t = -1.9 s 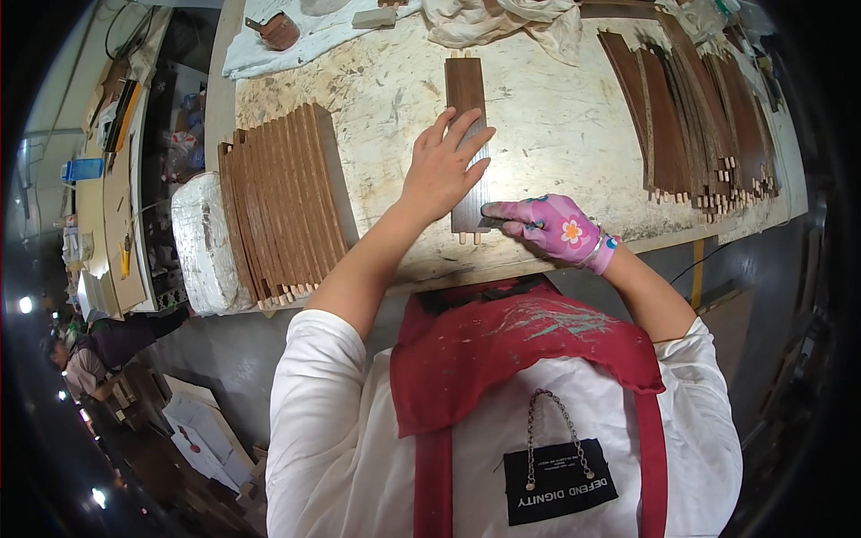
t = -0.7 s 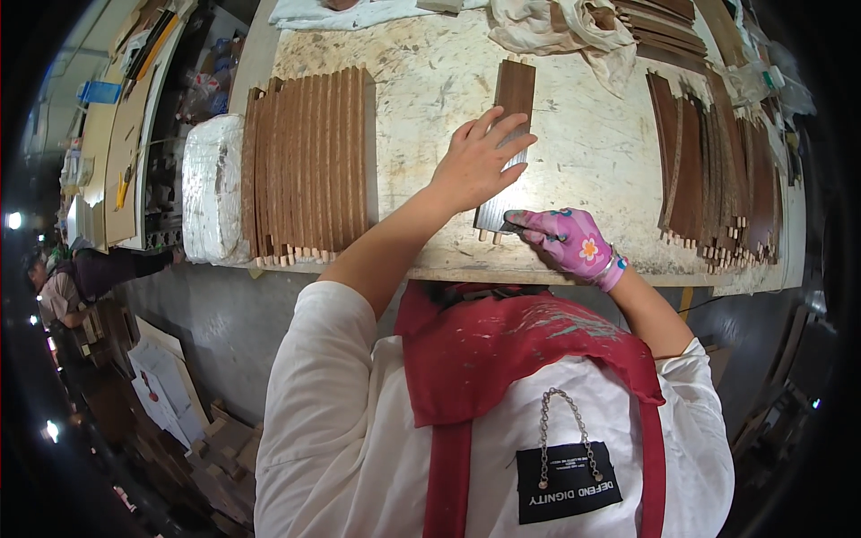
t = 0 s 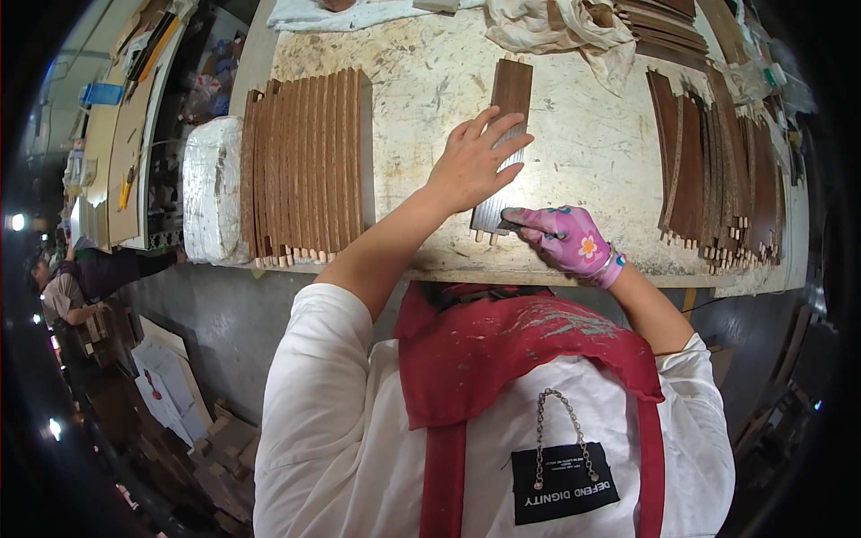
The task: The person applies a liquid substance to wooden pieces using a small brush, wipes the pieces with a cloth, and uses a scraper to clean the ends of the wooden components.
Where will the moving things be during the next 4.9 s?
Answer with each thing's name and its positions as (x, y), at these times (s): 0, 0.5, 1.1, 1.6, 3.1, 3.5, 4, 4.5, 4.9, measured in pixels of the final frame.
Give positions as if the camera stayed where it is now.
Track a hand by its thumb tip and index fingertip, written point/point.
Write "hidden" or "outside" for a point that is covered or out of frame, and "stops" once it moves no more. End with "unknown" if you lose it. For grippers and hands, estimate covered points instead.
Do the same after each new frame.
metal scraper blade: (511, 225) (512, 225) (513, 226) (509, 229) (507, 229) (509, 230) (512, 233) (510, 234) (530, 227)
right hand: (531, 236)/(510, 219) (532, 236)/(511, 220) (537, 238)/(513, 219) (534, 240)/(512, 221) (530, 237)/(504, 222) (537, 249)/(507, 225) (538, 247)/(511, 222) (542, 252)/(512, 229) (547, 245)/(533, 220)

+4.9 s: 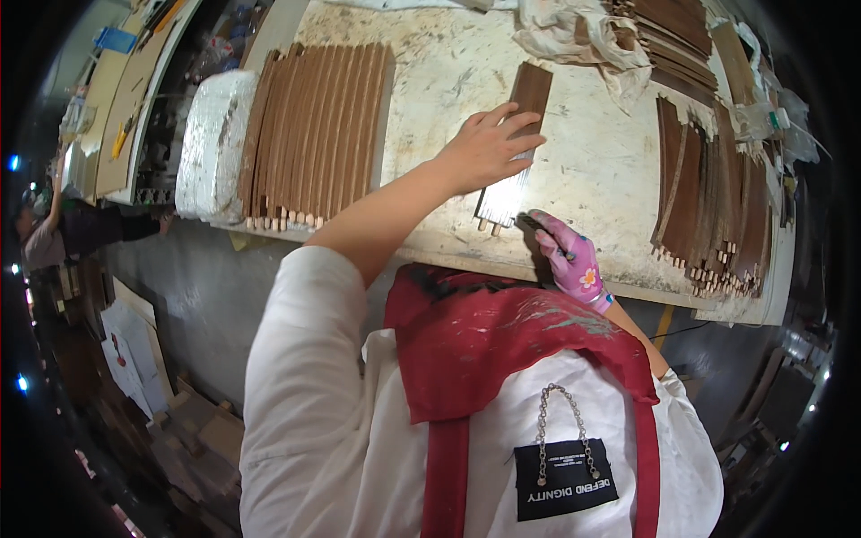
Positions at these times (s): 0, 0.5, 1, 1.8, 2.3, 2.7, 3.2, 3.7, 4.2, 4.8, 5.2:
brown wooden slat with dowels: (518, 143) (544, 132) (583, 150) (588, 146) (596, 129) (600, 128) (603, 126) (588, 118) (581, 133) (591, 108) (604, 89)
metal scraper blade: (530, 223) (620, 219) (660, 182) (647, 165) (645, 134) (650, 136) (650, 131) (644, 120) (644, 129) (669, 89) (692, 118)
left hand: (522, 162)/(539, 139) (522, 228)/(570, 194) (583, 219)/(617, 158) (592, 215)/(617, 150) (604, 186)/(615, 124) (611, 187)/(621, 124) (619, 182)/(622, 121) (588, 164)/(611, 113) (578, 171)/(601, 123) (591, 159)/(610, 95) (633, 150)/(619, 49)
right hand: (544, 242)/(533, 216) (623, 223)/(617, 214) (667, 195)/(658, 184) (659, 183)/(641, 171) (657, 146)/(640, 147) (667, 151)/(651, 140) (667, 146)/(650, 139) (662, 137)/(641, 128) (663, 139)/(650, 143) (674, 103)/(659, 113) (699, 136)/(697, 109)

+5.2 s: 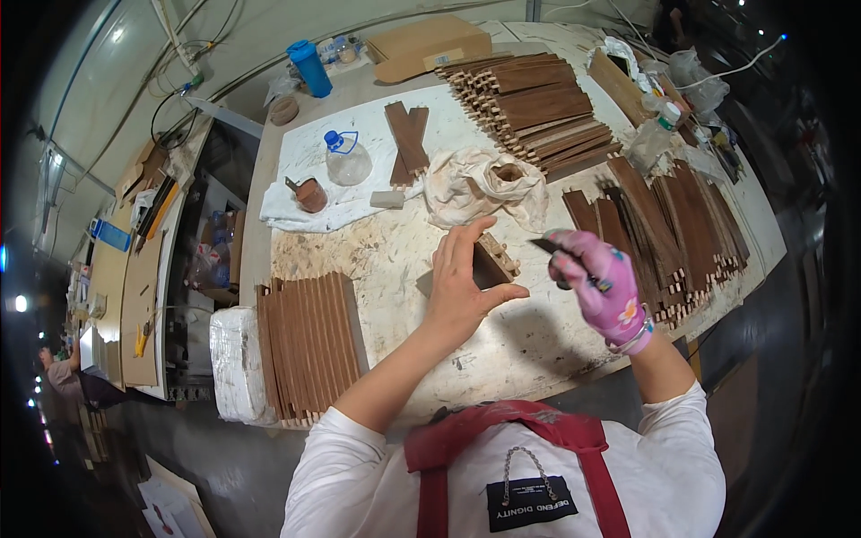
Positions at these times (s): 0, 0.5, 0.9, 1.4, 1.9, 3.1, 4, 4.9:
brown wooden slat with dowels: (484, 264) (468, 252) (422, 254) (423, 262) (434, 265) (440, 255) (420, 283) (444, 285)
metal scraper blade: (552, 249) (529, 257) (467, 253) (457, 261) (465, 266) (475, 264) (418, 295) (503, 250)
left hand: (525, 293)/(484, 221) (482, 262)/(483, 217) (446, 284)/(423, 212) (455, 288)/(428, 222) (475, 287)/(435, 223) (428, 238)/(457, 217) (374, 224)/(423, 198) (368, 220)/(411, 207)
right hand: (563, 258)/(553, 239) (542, 264)/(533, 253) (486, 260)/(483, 254) (476, 266)/(473, 269) (486, 273)/(482, 286) (496, 273)/(487, 286) (444, 304)/(438, 287) (508, 292)/(491, 259)

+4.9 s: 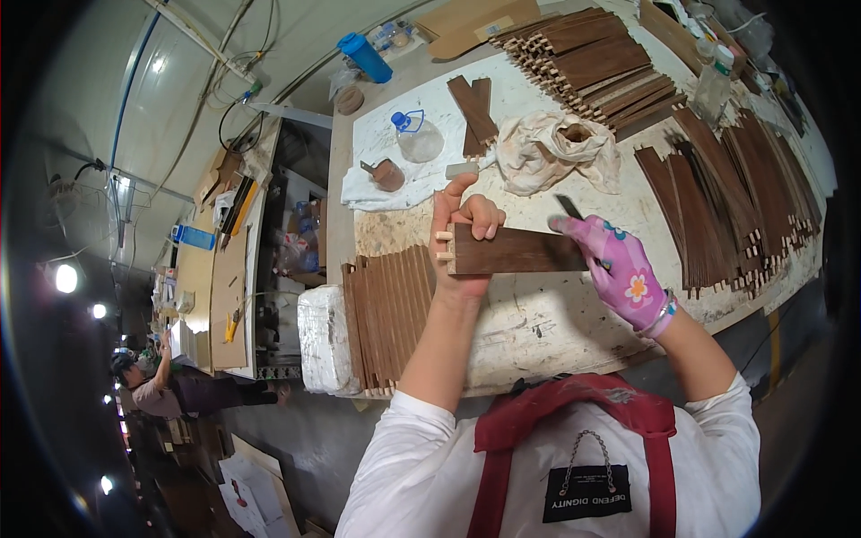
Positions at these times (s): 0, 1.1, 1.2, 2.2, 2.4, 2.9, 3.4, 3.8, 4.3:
brown wooden slat with dowels: (518, 252) (530, 275) (529, 276) (622, 249) (684, 211) (698, 213) stops
brown wooden slat with dowels: (428, 280) (428, 280) (428, 280) (428, 280) (428, 280) (428, 280) (428, 280) (428, 280) (445, 297)
left hand: (434, 193)/(473, 176) (450, 253)/(462, 240) (447, 252)/(460, 240) (476, 227)/(485, 218) (484, 239)/(493, 233) (459, 243)/(461, 232) (415, 304)/(393, 278) (431, 304)/(415, 281) (434, 305)/(424, 282)
right hand: (578, 256)/(559, 222) (598, 227)/(585, 206) (597, 222)/(587, 198) (644, 311)/(663, 260) (688, 278)/(712, 243) (653, 274)/(657, 256) (607, 275)/(613, 249) (619, 233)/(618, 222) (579, 209)/(578, 208)

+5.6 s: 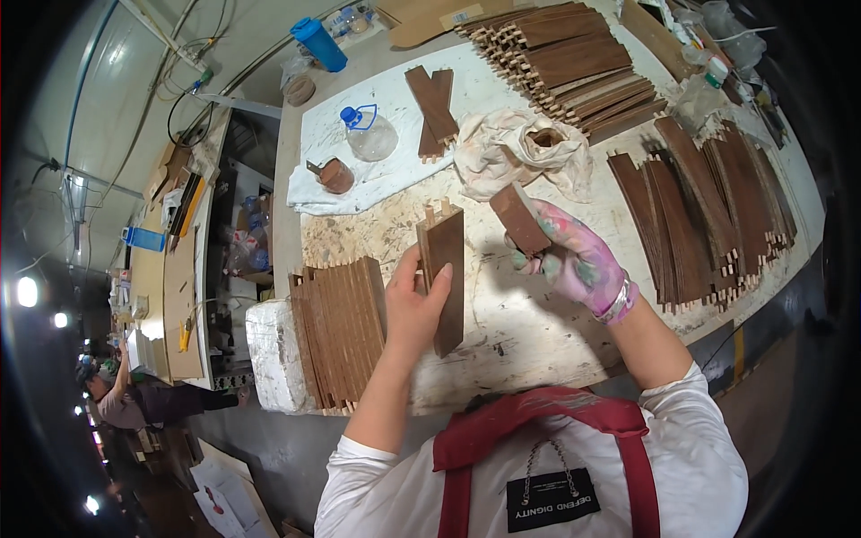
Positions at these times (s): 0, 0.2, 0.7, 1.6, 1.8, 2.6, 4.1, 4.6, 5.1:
brown wooden slat with dowels: (443, 276) (455, 268) (451, 277) (446, 314) (445, 320) (455, 302) (528, 304) stops
gray sanding block: (519, 221) (526, 243) (511, 245) (513, 263) (462, 321) (472, 273) (694, 306) (694, 308) (710, 323)
left hand: (447, 271)/(432, 247) (459, 282)/(442, 247) (457, 293)/(439, 261) (425, 271)/(451, 269) (418, 270)/(439, 265) (397, 246)/(409, 229) (662, 278)/(675, 257) (662, 280)/(676, 258) (617, 240)/(636, 214)
right hand: (546, 222)/(513, 203) (532, 271)/(531, 210) (515, 265)/(517, 221) (530, 291)/(521, 233) (477, 343)/(458, 283) (485, 296)/(475, 239) (689, 320)/(701, 300) (691, 316)/(699, 298) (706, 339)/(715, 313)

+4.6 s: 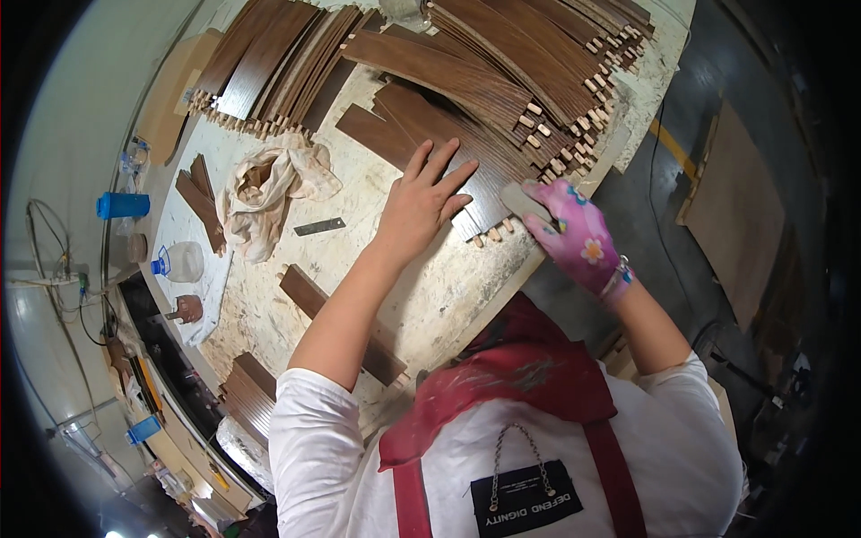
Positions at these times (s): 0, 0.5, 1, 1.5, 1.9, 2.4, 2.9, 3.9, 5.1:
brown wooden slat with dowels: (340, 324) (340, 324) (339, 329) (322, 362) (286, 367) (303, 365) (291, 375) (291, 372) (414, 144)
gray sanding block: (526, 206) (554, 214) (510, 233) (437, 301) (325, 351) (305, 383) (271, 381) (236, 408) (437, 252)
left hand: (469, 200)/(471, 163) (378, 208)/(375, 169) (351, 354)/(368, 314) (336, 376)/(318, 328) (323, 375)/(293, 328) (305, 341)/(287, 334) (306, 356)/(286, 363) (251, 332)/(272, 323) (337, 107)/(347, 102)
right hand: (530, 216)/(528, 187) (561, 236)/(559, 194) (520, 252)/(510, 221) (447, 329)/(446, 271) (353, 379)/(318, 327) (323, 402)/(293, 367) (293, 397)/(257, 363) (259, 414)/(217, 392) (443, 273)/(436, 226)

